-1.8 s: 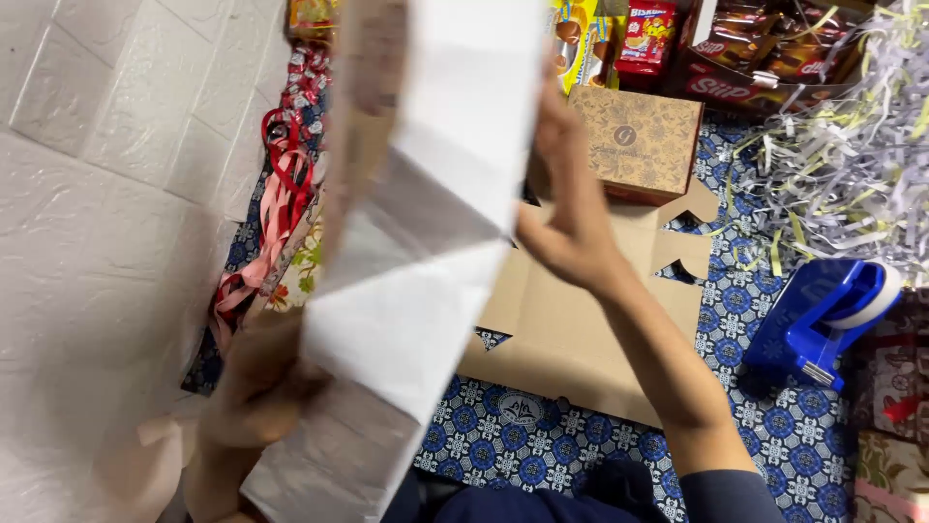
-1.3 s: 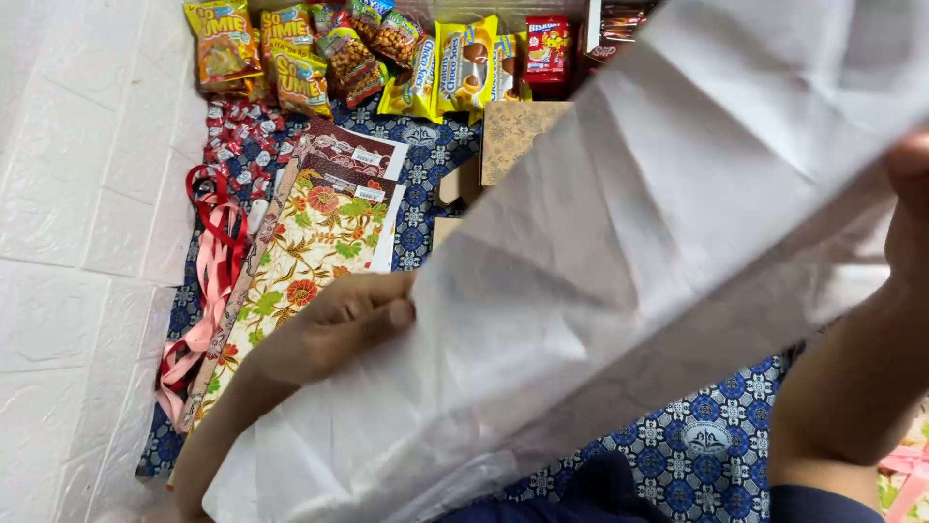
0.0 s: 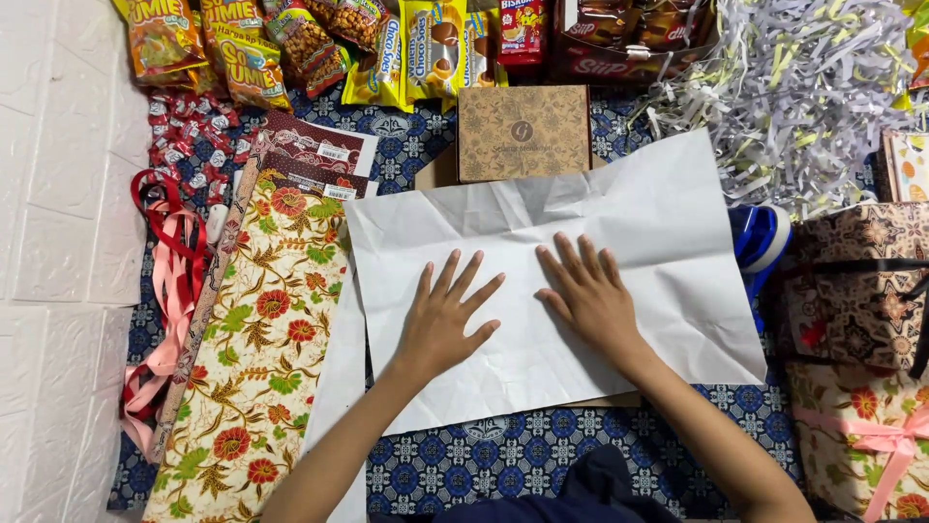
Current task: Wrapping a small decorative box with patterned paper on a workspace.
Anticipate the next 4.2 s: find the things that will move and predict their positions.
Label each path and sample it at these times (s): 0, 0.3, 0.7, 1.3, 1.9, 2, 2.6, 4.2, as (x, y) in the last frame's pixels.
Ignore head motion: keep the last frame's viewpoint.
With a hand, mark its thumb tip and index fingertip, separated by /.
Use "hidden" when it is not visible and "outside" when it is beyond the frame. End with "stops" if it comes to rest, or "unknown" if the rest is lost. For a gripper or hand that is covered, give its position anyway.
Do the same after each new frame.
peach and maroon batik wrapping paper with white back: (549, 288) (544, 295) (527, 359) (527, 359) (527, 359) (527, 359) (527, 359) (526, 252)
small brown floral-print box: (523, 134) (523, 134) (523, 134) (523, 135) (523, 191) (534, 236) (520, 337) (520, 337)
left hand: (498, 322)/(504, 275) (454, 295)/(453, 253) (429, 208)/(429, 178) (462, 159)/(455, 140) (434, 163)/(445, 124) (456, 197)/(471, 163) (414, 292)/(408, 263) (435, 377)/(418, 329)
right hand: (538, 291)/(540, 249) (588, 270)/(604, 230) (553, 276)/(559, 257) (569, 161)/(571, 127) (621, 275)/(631, 258) (618, 309)/(626, 293) (660, 363)/(671, 350) unknown

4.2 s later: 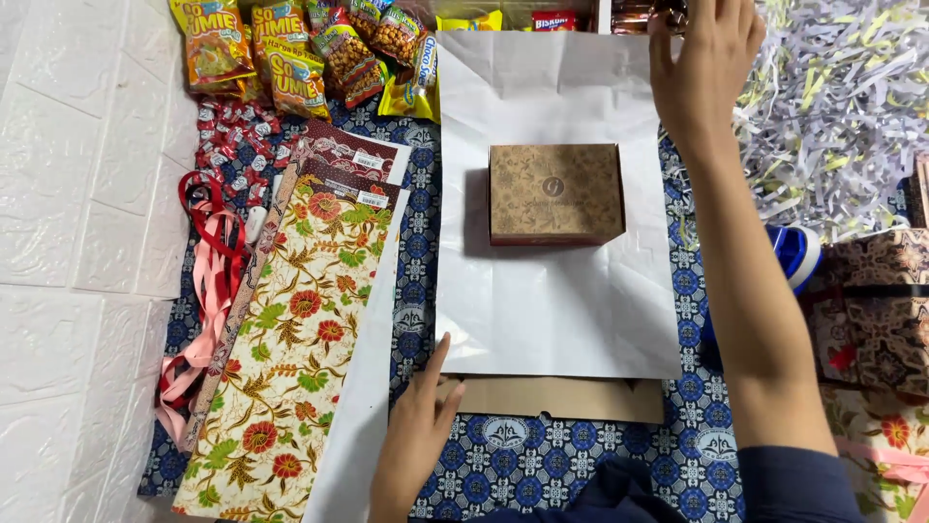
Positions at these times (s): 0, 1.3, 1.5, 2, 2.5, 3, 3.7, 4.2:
peach and maroon batik wrapping paper with white back: (556, 261) (558, 162) stops
small brown floral-print box: (555, 192) (558, 216) stops
left hand: (460, 379)/(445, 331) (479, 248)/(485, 246) (486, 251)/(487, 250) (492, 255)/(487, 250) (495, 257)/(487, 252) (493, 255)/(485, 249) (494, 254)/(486, 250) (511, 281)/(518, 275)

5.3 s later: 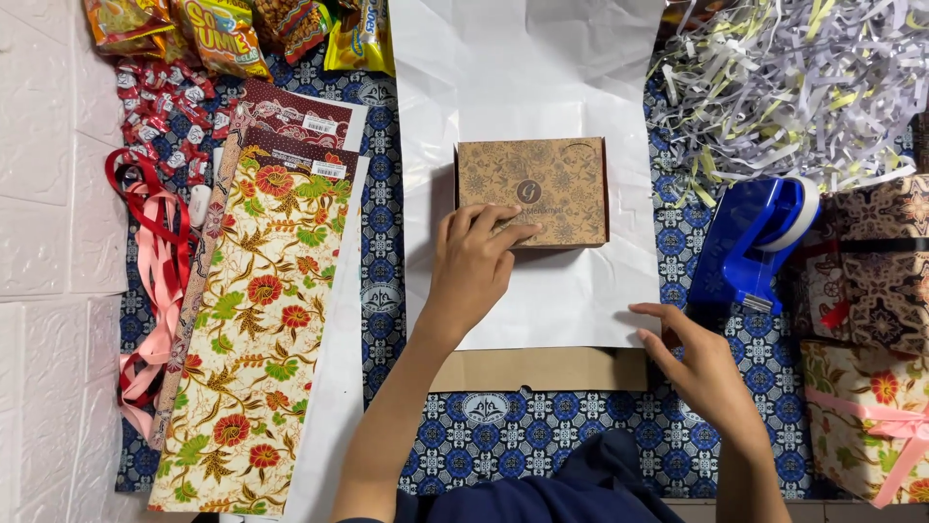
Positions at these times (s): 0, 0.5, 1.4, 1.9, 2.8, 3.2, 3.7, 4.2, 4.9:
small brown floral-print box: (531, 192) (529, 195) (526, 194) (526, 194) (526, 194) (526, 194) (509, 178) (512, 181) (526, 177)
left hand: (499, 248)/(534, 230) (525, 270)/(519, 245) (420, 305)/(454, 274) (403, 301)/(429, 299) (406, 253)/(407, 281) (451, 235)/(452, 202) (526, 284)/(543, 240) (548, 277)/(574, 233) (551, 272)/(586, 224)
right hand: (645, 335)/(634, 311) (685, 235)/(683, 222) (613, 324)/(600, 304) (662, 314)/(602, 290) (528, 241)/(534, 209) (528, 214)/(539, 205) (523, 207)/(527, 142) (548, 158)/(529, 155) (526, 41)/(517, 5)

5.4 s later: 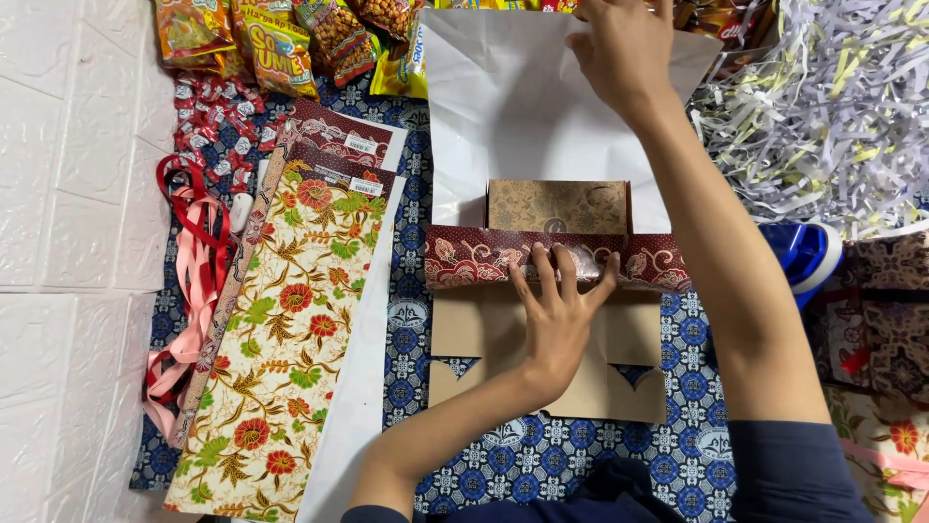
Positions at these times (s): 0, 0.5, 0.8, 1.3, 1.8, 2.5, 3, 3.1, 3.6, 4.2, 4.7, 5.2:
peach and maroon batik wrapping paper with white back: (557, 153) (555, 237) (568, 223) (558, 238) stops
left hand: (570, 312)/(617, 256) (580, 278)/(611, 248) (557, 291)/(602, 262) (535, 304)/(564, 280) (557, 321)/(564, 293) (408, 190)/(430, 185) (438, 167)/(440, 143) (437, 166)/(435, 139) (451, 191)/(443, 146) (582, 315)/(579, 249) (543, 311)/(575, 250) (536, 299)/(573, 251)
right hand: (580, 36)/(585, 21) (610, 163)/(614, 163) (592, 264)/(593, 268) (575, 292)/(572, 293) (580, 302)/(564, 273) (553, 313)/(528, 287) (556, 314)/(533, 288) (556, 314)/(533, 291) (558, 309)/(534, 290) (720, 210)/(707, 200) (740, 173)/(676, 194) (711, 195)/(698, 172)

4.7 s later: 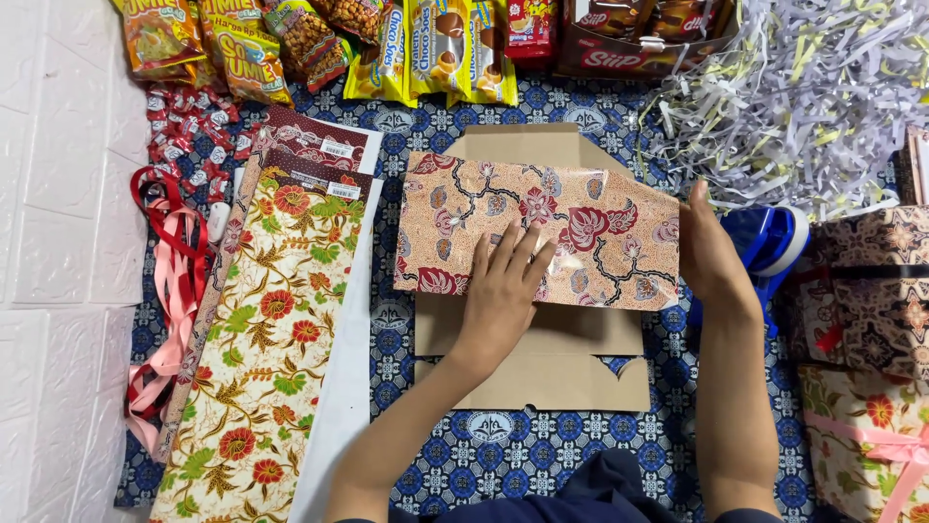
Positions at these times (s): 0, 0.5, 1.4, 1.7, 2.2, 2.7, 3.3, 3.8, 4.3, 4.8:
left hand: (525, 305)/(553, 242) (518, 293)/(551, 244) (519, 283)/(552, 242) (514, 279)/(540, 237) (570, 321)/(560, 307) (547, 298)/(549, 281) (524, 300)/(528, 304) (518, 309)/(535, 294) (478, 277)/(440, 239) (460, 274)/(390, 246)
right hand: (701, 157)/(648, 182) (679, 181)/(668, 160) (678, 178)/(685, 148) (546, 314)/(543, 238) (568, 261)/(520, 230) (583, 265)/(527, 235) (583, 280)/(529, 240) (571, 284)/(522, 244) (567, 291)/(523, 243) (528, 304)/(529, 253)

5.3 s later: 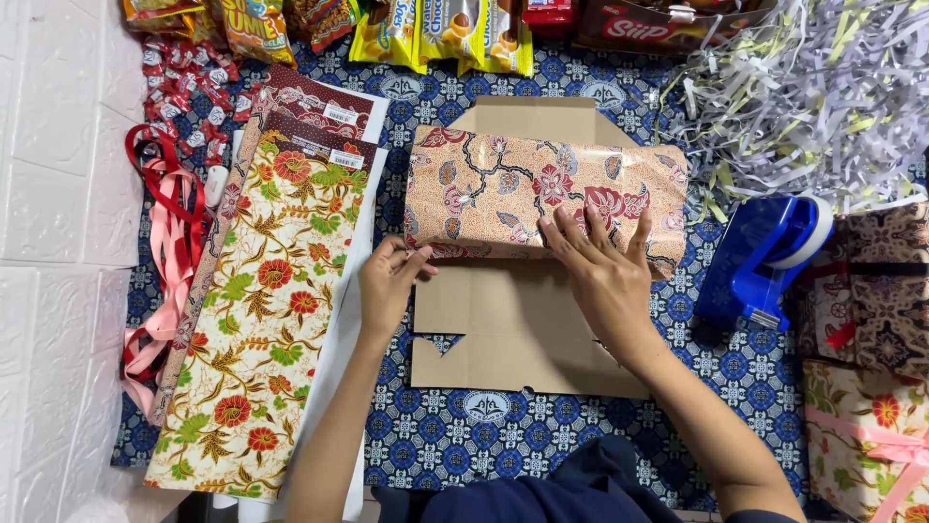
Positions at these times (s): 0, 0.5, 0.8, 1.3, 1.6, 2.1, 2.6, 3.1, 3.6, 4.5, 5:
left hand: (430, 250)/(419, 249) (423, 241)/(414, 220) (386, 220)/(385, 204) (534, 242)/(538, 234) (530, 240)/(536, 236) (530, 241)/(538, 236) (533, 244)/(536, 237) (529, 251)/(531, 240) (554, 292)/(547, 265) (543, 308)/(541, 283) (529, 299)/(547, 261)
right hand: (563, 249)/(541, 221) (561, 245)/(544, 221) (561, 244)/(544, 221) (567, 243)/(551, 219) (663, 246)/(653, 218) (657, 271)/(692, 227) (679, 272)/(697, 219) (561, 260)/(537, 232) (570, 243)/(537, 226) (559, 277)/(526, 243) (562, 277)/(527, 239)

